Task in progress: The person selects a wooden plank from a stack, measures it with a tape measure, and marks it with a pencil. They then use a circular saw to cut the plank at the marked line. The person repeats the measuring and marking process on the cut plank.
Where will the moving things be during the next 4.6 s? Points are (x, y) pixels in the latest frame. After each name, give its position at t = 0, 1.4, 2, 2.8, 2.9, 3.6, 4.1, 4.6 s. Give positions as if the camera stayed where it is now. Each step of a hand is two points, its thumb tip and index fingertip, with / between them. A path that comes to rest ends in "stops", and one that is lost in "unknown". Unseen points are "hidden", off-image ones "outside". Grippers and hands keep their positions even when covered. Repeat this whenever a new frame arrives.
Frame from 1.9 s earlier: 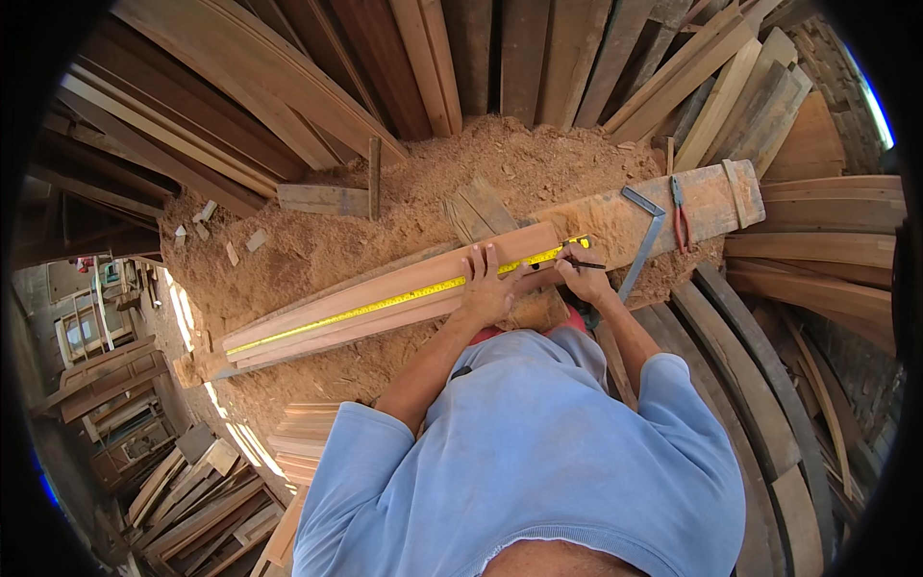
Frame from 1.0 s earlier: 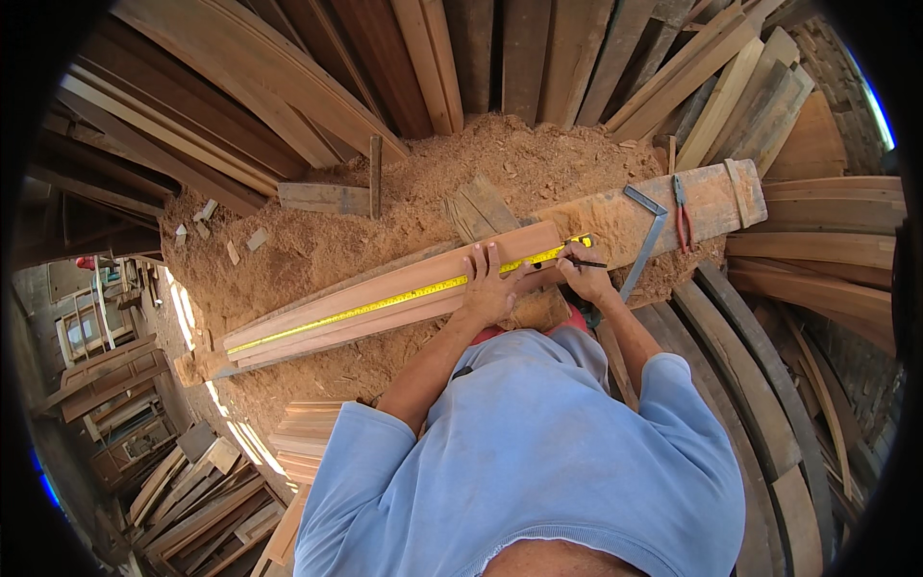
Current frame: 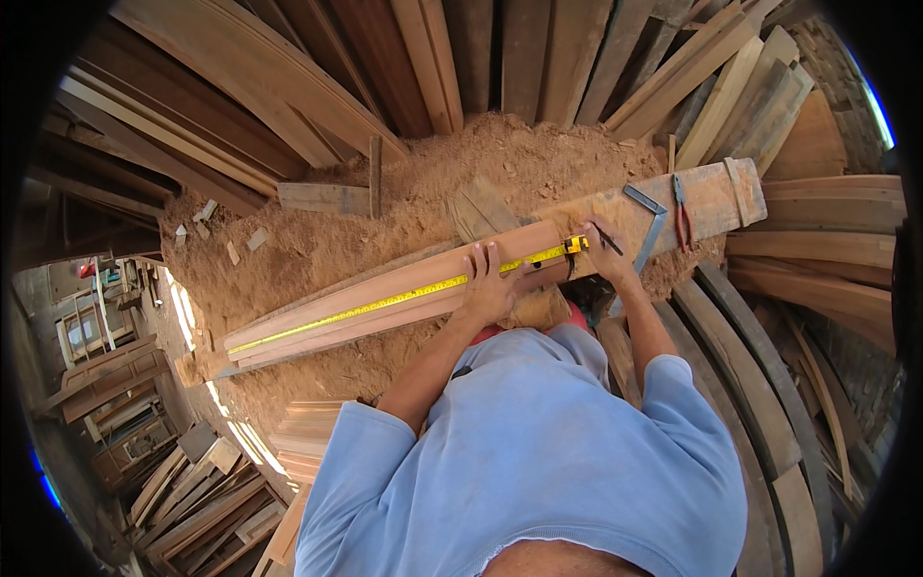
yellow tape measure: (575, 245) (519, 316) (517, 319) hidden hidden (628, 248) stops
left hand: (511, 294)/(527, 262) (450, 340)/(436, 350) (443, 341)/(429, 349) (472, 296)/(467, 250) (472, 297)/(468, 250) (393, 184)/(369, 167) (390, 167)/(375, 158) (348, 190)/(342, 188)
right hand: (578, 234)/(580, 228) (514, 326)/(531, 308) (512, 331)/(527, 313) (615, 249)/(621, 224) (612, 250)/(613, 223) (564, 268)/(590, 249) (551, 276)/(582, 271) (583, 303)/(594, 303)

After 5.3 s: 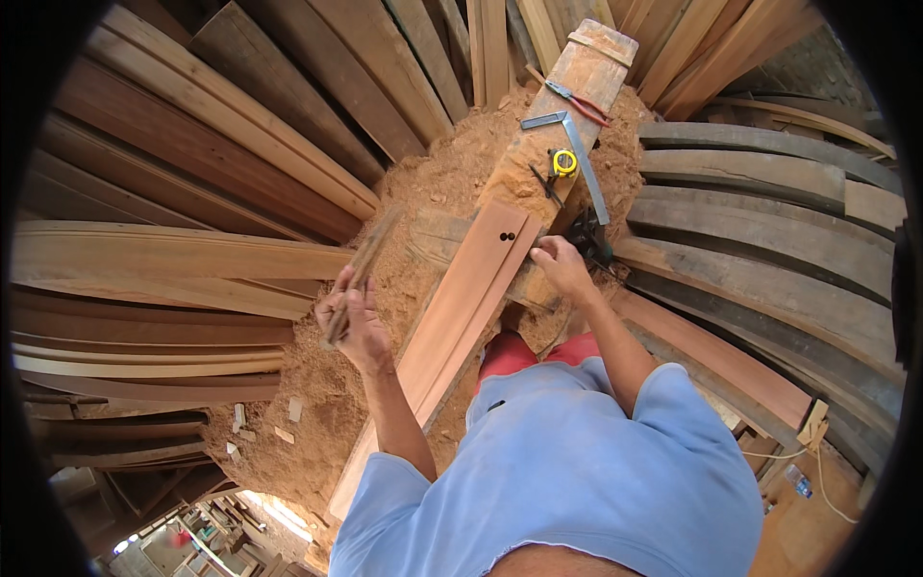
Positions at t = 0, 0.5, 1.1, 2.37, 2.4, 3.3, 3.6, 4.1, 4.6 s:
wooden T-shaped saw guide: (361, 274) (465, 262) (454, 243) (459, 227) stops
left hand: (356, 294)/(345, 297) (496, 382)/(507, 359) (512, 347)/(492, 297) (513, 320)/(503, 293) (513, 321)/(503, 292) (512, 316)/(486, 276) unknown
right hand: (535, 256)/(545, 238) (528, 272)/(520, 267) (513, 278)/(516, 274) (519, 263)/(519, 259) stops

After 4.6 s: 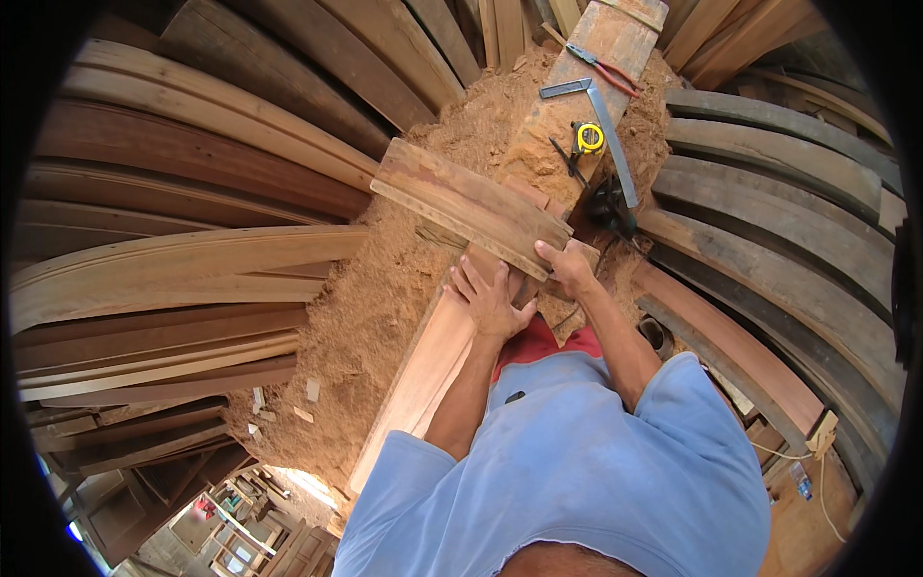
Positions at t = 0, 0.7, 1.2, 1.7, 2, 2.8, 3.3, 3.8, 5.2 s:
green circular saw: (610, 211) (610, 211) (610, 211) (610, 211) (610, 211) (610, 211) (610, 211) (610, 211) (653, 298)
left hand: (532, 304)/(502, 262) (533, 301)/(502, 262) (532, 301)/(504, 263) (531, 301)/(502, 264) (520, 306)/(494, 270) (521, 309)/(494, 274) (525, 311)/(500, 276) (522, 318)/(496, 280) (532, 300)/(503, 263)
right hand: (536, 245)/(545, 242) (538, 243)/(551, 244) (544, 236)/(556, 242) (655, 233)/(651, 239) (620, 260)/(620, 266) (573, 171)/(569, 142) (582, 135)/(577, 112) (597, 269)/(596, 263) (649, 311)/(652, 305)

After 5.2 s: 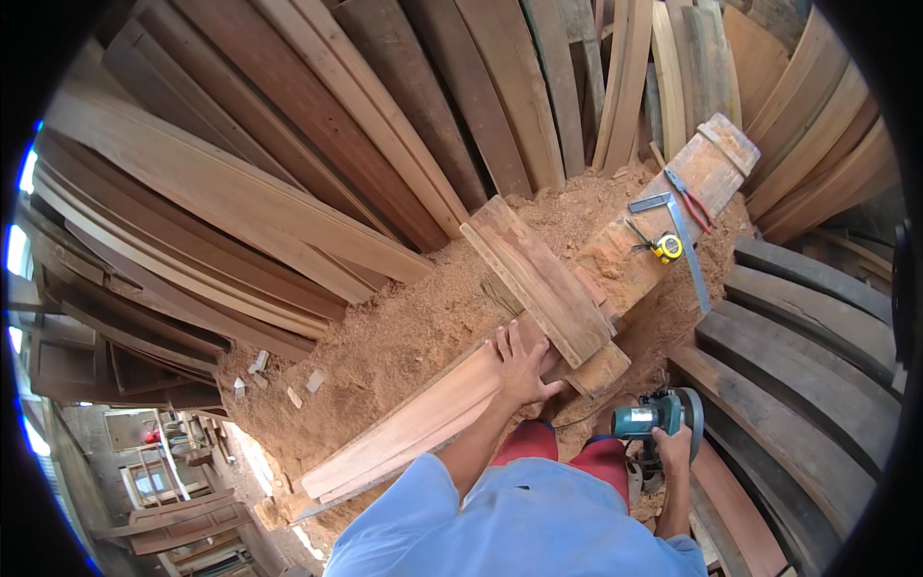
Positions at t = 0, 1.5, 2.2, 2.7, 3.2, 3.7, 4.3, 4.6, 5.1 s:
green circular saw: (663, 421) (616, 361) (615, 360) (617, 362) (618, 368) (619, 365) (640, 381) (654, 391) (615, 373)
left hand: (556, 386)/(543, 344) (542, 384)/(522, 352) (567, 524)/(565, 521) (550, 398)/(518, 358) (543, 392)/(512, 343) stops
right hand: (656, 431)/(660, 427) (597, 378)/(615, 360) (609, 377)/(622, 355) (618, 381)/(628, 367) (626, 396)/(633, 381) (627, 398)/(630, 376) (647, 414)/(649, 396) (658, 421)/(660, 403) (624, 402)/(629, 391)

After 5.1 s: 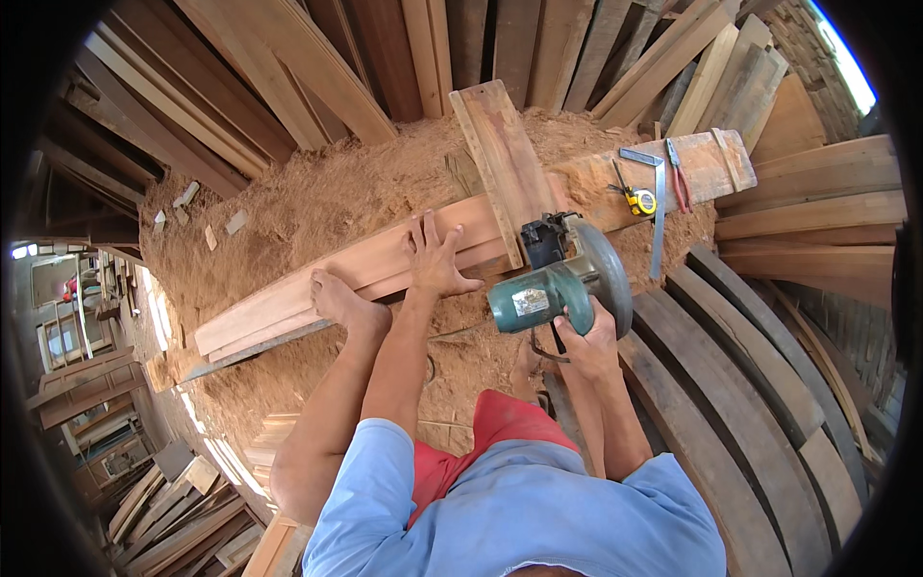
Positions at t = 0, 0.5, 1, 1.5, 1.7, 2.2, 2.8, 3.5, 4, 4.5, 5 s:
green circular saw: (562, 284) (551, 280) (547, 269) (542, 257) (541, 251) (537, 240) (534, 229) (530, 217) (527, 208) (523, 193) (515, 177)
right hand: (560, 320)/(567, 312) (549, 322)/(556, 312) (543, 313)/(550, 304) (540, 300)/(547, 292) (540, 297)/(546, 288) (537, 283)/(543, 275) (534, 271)/(539, 262) (530, 257)/(535, 247) (523, 247)/(527, 237) (516, 229)/(516, 213) (498, 203)/(499, 185)

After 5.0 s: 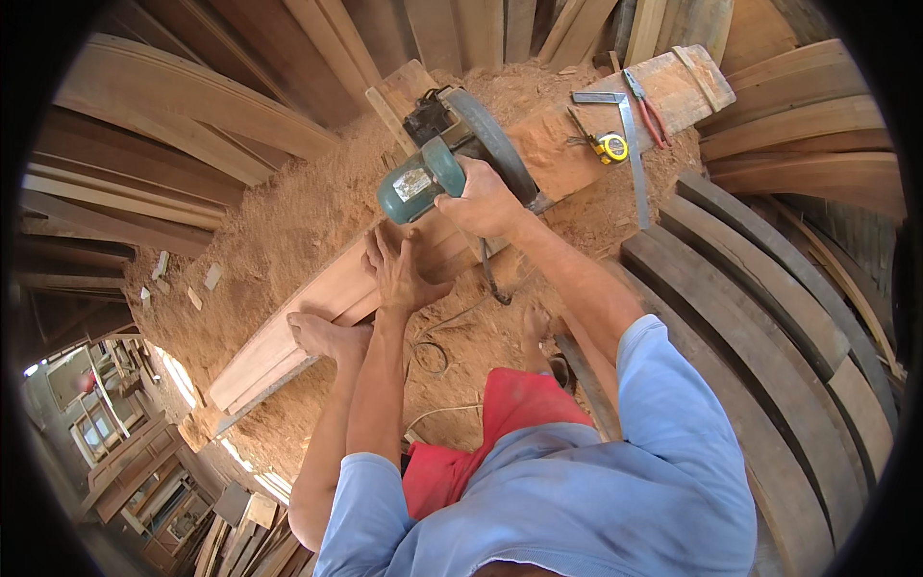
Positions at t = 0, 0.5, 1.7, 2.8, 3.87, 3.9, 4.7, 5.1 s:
green circular saw: (454, 163) (475, 176) (600, 293) (603, 255) (553, 233) (553, 233) hidden hidden
short reddish wood offcut: hidden hidden (519, 174) (519, 174) (518, 163) (516, 165) (158, 337) (98, 389)
left hand: (445, 288)/(411, 232) (443, 288)/(412, 232) (421, 291)/(423, 234) (405, 297)/(401, 241) (436, 285)/(433, 230) (440, 286)/(436, 230) (447, 282)/(451, 219) (440, 296)/(453, 236)
right hand: (442, 198)/(440, 176) (472, 212)/(478, 184) (590, 300)/(594, 289) (575, 251)/(574, 251) (534, 174)/(536, 156) (535, 173)/(536, 154) (434, 135)/(438, 119) (186, 263)/(188, 244)

